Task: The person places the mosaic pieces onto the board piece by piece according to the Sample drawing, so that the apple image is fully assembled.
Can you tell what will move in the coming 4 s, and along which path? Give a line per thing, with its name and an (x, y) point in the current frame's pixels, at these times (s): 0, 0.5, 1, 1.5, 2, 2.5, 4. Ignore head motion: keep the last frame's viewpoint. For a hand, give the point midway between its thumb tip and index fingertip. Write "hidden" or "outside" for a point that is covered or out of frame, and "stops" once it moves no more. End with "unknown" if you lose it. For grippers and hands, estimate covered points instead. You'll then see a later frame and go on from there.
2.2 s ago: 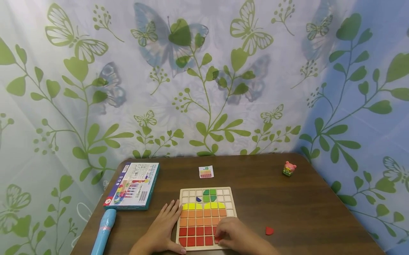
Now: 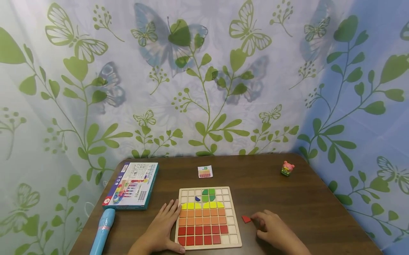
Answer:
red rounded mosaic tile: (246, 219) (243, 221) (236, 223) (228, 237) (223, 240) stops
right hand: (257, 227) (243, 223) (238, 225) (230, 236) (227, 240) stops

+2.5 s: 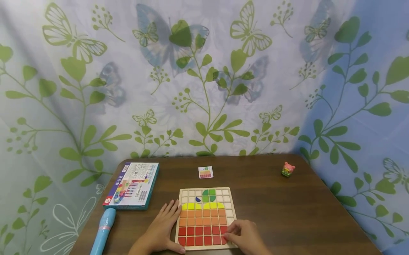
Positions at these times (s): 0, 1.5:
red rounded mosaic tile: (224, 239) (230, 226)

